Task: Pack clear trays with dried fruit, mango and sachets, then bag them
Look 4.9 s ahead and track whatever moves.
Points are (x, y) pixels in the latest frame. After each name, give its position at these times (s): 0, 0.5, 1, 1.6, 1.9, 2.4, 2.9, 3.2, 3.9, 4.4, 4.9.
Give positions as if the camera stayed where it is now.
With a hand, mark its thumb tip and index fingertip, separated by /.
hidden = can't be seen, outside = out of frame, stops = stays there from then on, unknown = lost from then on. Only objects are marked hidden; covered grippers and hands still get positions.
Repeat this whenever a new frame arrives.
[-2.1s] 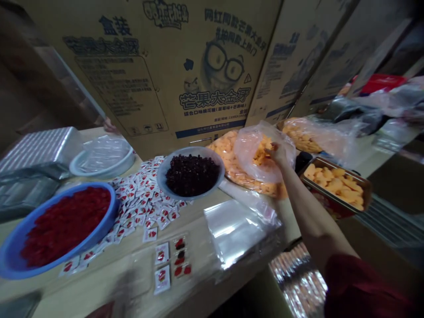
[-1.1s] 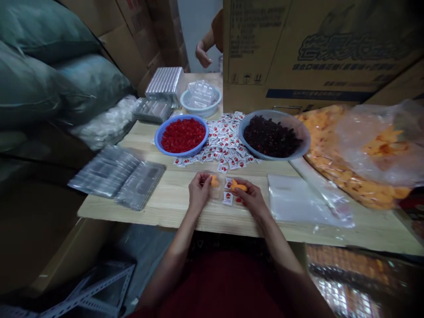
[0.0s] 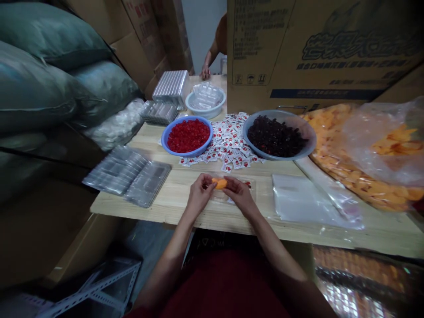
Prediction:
clear plastic lid: hidden hidden hidden hidden hidden hidden hidden (152, 179) (150, 179) (187, 179) (203, 187)
left hand: (216, 183)/(214, 181) (216, 190)/(217, 187) (220, 191)/(224, 183) (158, 182)/(156, 182) (157, 183)/(157, 186) (158, 184)/(158, 187) (159, 185)/(159, 188) (156, 186)/(156, 189) (161, 186)/(161, 187) (187, 199)/(190, 200) (212, 200)/(212, 202)
right hand: (223, 189)/(224, 178) (227, 189)/(225, 185) (230, 187)/(225, 185) (243, 194)/(240, 186) (242, 198)/(239, 193) (244, 207)/(241, 200) (243, 215)/(239, 208) (240, 218)/(237, 211) (236, 216)/(234, 210) (213, 191)/(209, 178) (211, 188)/(200, 182)

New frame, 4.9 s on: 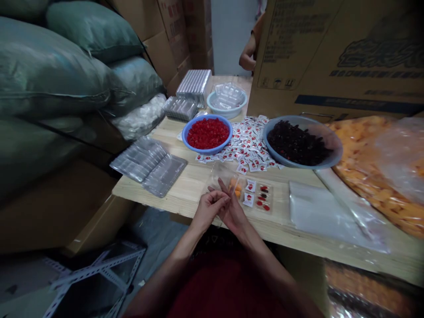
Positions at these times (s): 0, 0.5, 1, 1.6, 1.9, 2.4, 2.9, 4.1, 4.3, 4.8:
clear plastic lid: (223, 184) (223, 188) (222, 190) (220, 192) (219, 193) (164, 175) (163, 173) (176, 159) (205, 186) (252, 189)
left hand: (230, 198)/(229, 200) (230, 201)/(230, 205) (230, 203)/(230, 208) (231, 206)/(232, 209) (229, 211)/(230, 213) (188, 177)/(188, 180) (179, 173)/(180, 175) (157, 171)/(160, 176) (186, 179)/(186, 174) (233, 178)/(232, 172)
right hand: (231, 186)/(218, 179) (231, 190)/(218, 184) (231, 193)/(218, 186) (231, 195)/(218, 190) (236, 195)/(217, 192) (188, 172)/(179, 175) (181, 180)/(184, 178) (201, 181)/(201, 171) (228, 203)/(225, 192) (272, 192)/(272, 185)

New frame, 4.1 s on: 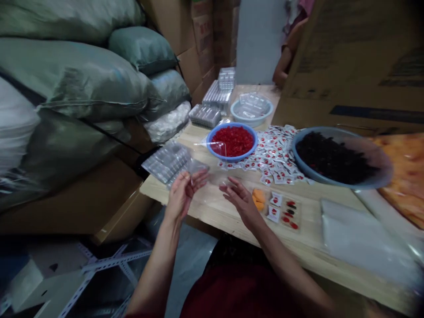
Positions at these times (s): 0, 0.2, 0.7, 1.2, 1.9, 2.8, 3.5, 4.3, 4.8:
clear compartment tray: (275, 207) (275, 207) (275, 207) (274, 202) (277, 224) (269, 205) (308, 218) (332, 234) (342, 247)
orange mango pieces: (259, 200) (259, 200) (259, 200) (258, 195) (258, 215) (252, 207) (288, 216) (311, 231) (322, 246)
clear plastic lid: (208, 165) (234, 194) (279, 203) (274, 201) (278, 224) (269, 205) (308, 218) (333, 234) (343, 248)
left hand: (191, 175)/(192, 179) (217, 186)/(215, 180) (259, 188)/(258, 183) (259, 194)/(252, 191) (266, 224)/(264, 217) (262, 210)/(260, 202) (303, 222)/(296, 214) (331, 240)/(321, 235) (340, 252)/(330, 248)
right hand: (230, 189)/(228, 179) (258, 215)/(253, 203) (305, 209)/(303, 201) (298, 201)/(298, 193) (312, 232)/(305, 221) (338, 231)/(343, 235) (361, 238)/(360, 247) (348, 234)/(340, 236) (349, 237)/(337, 230)

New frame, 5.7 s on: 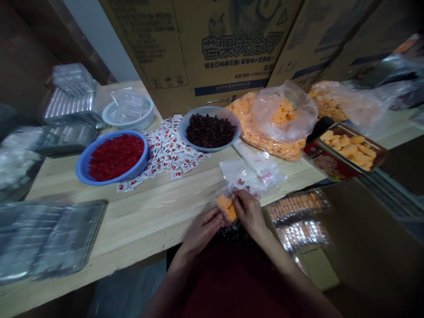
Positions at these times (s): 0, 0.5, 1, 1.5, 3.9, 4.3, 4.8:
clear compartment tray: (237, 200) (234, 196) (233, 204) (377, 265) hidden hidden hidden
orange mango pieces: (227, 208) (221, 206) (224, 218) hidden hidden hidden hidden
clear plastic lid: (237, 200) (234, 196) (233, 204) (377, 265) hidden hidden hidden
clear plastic bag: (242, 190) (233, 194) (235, 203) (376, 265) hidden hidden hidden
left hand: (226, 214)/(231, 203) (212, 206)/(205, 200) (212, 220)/(216, 217) (267, 225)/(261, 203) (15, 239)/(7, 251) (18, 230)/(17, 242) outside
right hand: (236, 198)/(231, 196) (220, 217)/(214, 213) (232, 235)/(219, 223) (415, 274)/(392, 255) (217, 220)/(211, 214) (202, 222)/(198, 218) (204, 225)/(199, 221)

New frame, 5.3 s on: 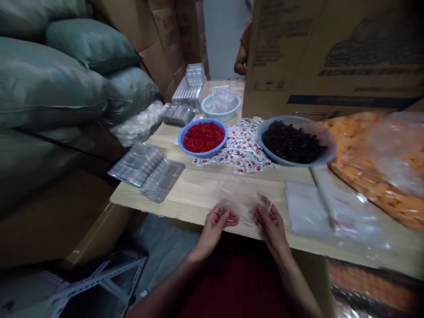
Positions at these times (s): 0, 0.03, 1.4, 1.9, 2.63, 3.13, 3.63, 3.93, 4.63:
clear compartment tray: (240, 201) (241, 201) (248, 195) stops
left hand: (227, 211)/(228, 214) (231, 214)/(231, 218) (252, 179)/(255, 176) (244, 175)/(245, 176) (208, 140)/(202, 138) (201, 138)/(200, 135) (257, 192)/(260, 192) (247, 180)/(249, 178) (201, 147)/(201, 146)
right hand: (258, 206)/(260, 196) (260, 205)/(263, 197) (293, 147)/(291, 144) (256, 186)/(254, 188) (318, 153)/(313, 150) (292, 151)/(290, 149) (265, 197)/(260, 194) (303, 181)/(296, 179) (300, 157)/(297, 156)

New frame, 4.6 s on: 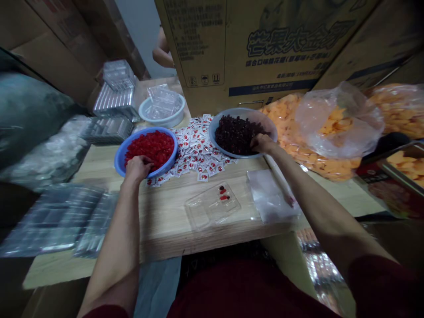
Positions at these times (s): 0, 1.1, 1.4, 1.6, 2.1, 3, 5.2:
white and red sachet: hidden hidden hidden (201, 177) (206, 198) (208, 198) (215, 200)
white and red sachet: hidden hidden hidden hidden (218, 177) (211, 212) (219, 216)
left hand: (152, 165)/(151, 163) (236, 211)/(238, 207) (204, 176)/(200, 172) (204, 178)/(202, 179) (206, 195)/(213, 191) (211, 207)/(212, 204) (206, 207)/(205, 201)
right hand: (254, 148)/(252, 147) (241, 209)/(238, 206) (244, 203)/(241, 199) (223, 174)/(220, 173) (222, 175)/(218, 172) (228, 204)/(225, 198) (350, 128)/(359, 125)

